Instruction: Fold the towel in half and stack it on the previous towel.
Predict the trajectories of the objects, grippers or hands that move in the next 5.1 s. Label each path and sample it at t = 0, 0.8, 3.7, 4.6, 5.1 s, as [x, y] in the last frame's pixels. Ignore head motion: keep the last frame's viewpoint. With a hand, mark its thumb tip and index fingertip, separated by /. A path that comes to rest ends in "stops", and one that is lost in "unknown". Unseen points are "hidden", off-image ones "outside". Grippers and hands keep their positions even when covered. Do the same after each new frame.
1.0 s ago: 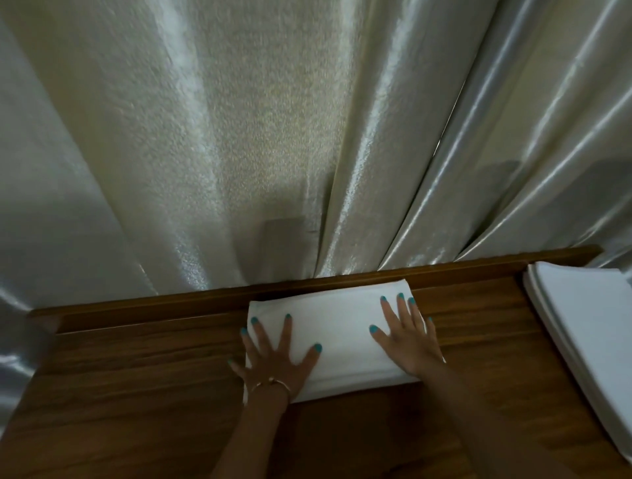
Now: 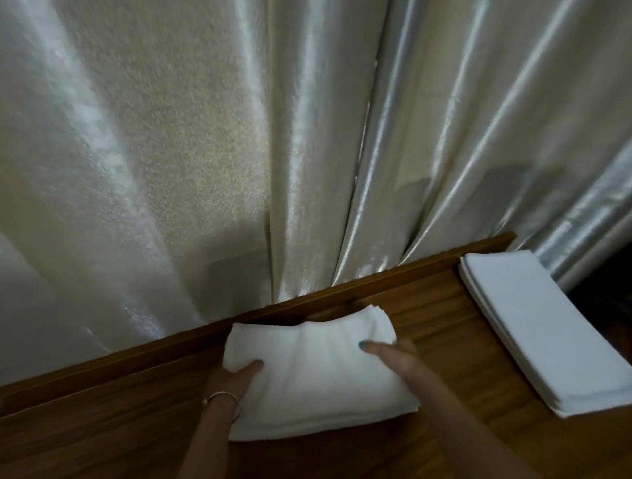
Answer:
folded white towel: [318, 375] [582, 296] [562, 301] [574, 297] [574, 297]
stack of folded white towels: [543, 331] hidden [585, 334] [585, 313] [585, 313]
left hand: [266, 357]/[237, 361] [552, 215]/[526, 212] [548, 283]/[492, 280] [544, 265]/[513, 247] [551, 260]/[518, 239]
right hand: [358, 343]/[387, 343] outside [597, 336]/[602, 367] [568, 319]/[554, 306] [572, 319]/[556, 299]

